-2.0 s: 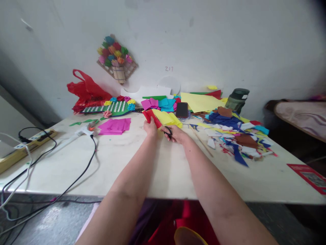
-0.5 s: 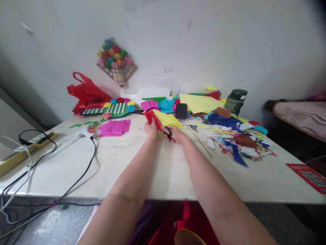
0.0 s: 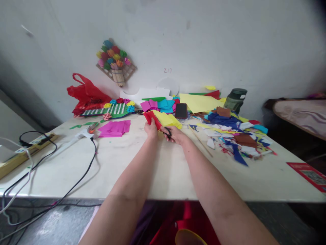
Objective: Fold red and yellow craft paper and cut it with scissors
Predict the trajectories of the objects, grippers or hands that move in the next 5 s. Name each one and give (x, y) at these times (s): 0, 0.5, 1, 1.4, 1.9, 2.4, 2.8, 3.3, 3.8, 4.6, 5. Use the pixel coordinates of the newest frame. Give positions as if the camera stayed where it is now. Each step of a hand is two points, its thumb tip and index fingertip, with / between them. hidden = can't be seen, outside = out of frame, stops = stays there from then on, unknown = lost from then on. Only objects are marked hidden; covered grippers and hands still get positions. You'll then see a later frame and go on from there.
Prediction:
black-handled scissors: (165, 131) (166, 129) (166, 129) (166, 129) (166, 129) (165, 129) (172, 128) (179, 118) (172, 120) (172, 124) (171, 120)
right hand: (160, 129)/(163, 133) (162, 126)/(165, 133) (162, 126)/(165, 133) (162, 126)/(165, 132) (162, 126)/(166, 132) (164, 125)/(163, 132) (172, 125)/(168, 132) (177, 118)/(174, 119) (167, 126)/(170, 123) (172, 128)/(174, 127) (170, 124)/(174, 124)

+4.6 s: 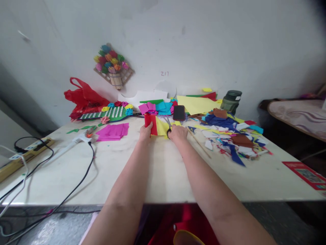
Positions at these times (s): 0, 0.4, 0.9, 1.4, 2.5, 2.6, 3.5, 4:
black-handled scissors: (170, 127) (169, 123) (166, 129) (170, 131) (168, 132) (168, 132) (164, 132) (176, 131)
right hand: (170, 131)/(173, 129) (168, 126)/(172, 126) (162, 125)/(164, 132) (167, 128)/(168, 136) (164, 128)/(166, 137) (164, 127)/(165, 137) (161, 128)/(163, 135) (173, 130)/(171, 133)

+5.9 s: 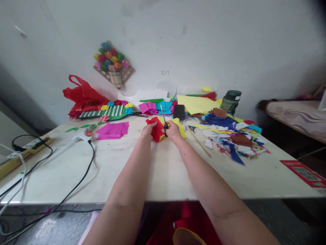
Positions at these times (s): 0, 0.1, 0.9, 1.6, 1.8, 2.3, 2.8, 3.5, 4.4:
black-handled scissors: hidden (165, 124) (166, 126) (169, 129) (168, 128) (169, 132) stops
folded red paper with yellow backing: (156, 128) (157, 128) (155, 126) (154, 126) (153, 126) (150, 125) (150, 125) (152, 125) (153, 126)
yellow paper strip: (177, 125) (177, 125) (174, 123) (166, 124) (165, 125) (164, 125) (165, 125) stops
left hand: (157, 123)/(156, 122) (157, 124)/(156, 123) (157, 121)/(156, 122) (154, 120)/(154, 122) (153, 120)/(152, 121) stops

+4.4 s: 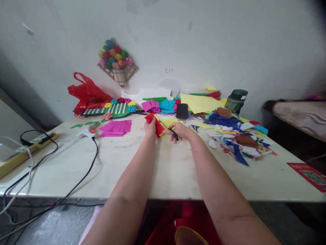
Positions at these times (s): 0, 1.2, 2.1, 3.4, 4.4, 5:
right hand: (163, 132)/(169, 131) (162, 128)/(167, 133) (161, 129)/(167, 133) (161, 130)/(166, 133) (163, 127)/(168, 132) (168, 128)/(168, 134)

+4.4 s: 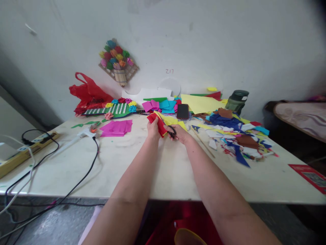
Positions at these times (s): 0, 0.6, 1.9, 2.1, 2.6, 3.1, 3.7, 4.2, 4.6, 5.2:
yellow paper strip: (172, 121) (170, 123) (178, 123) stops

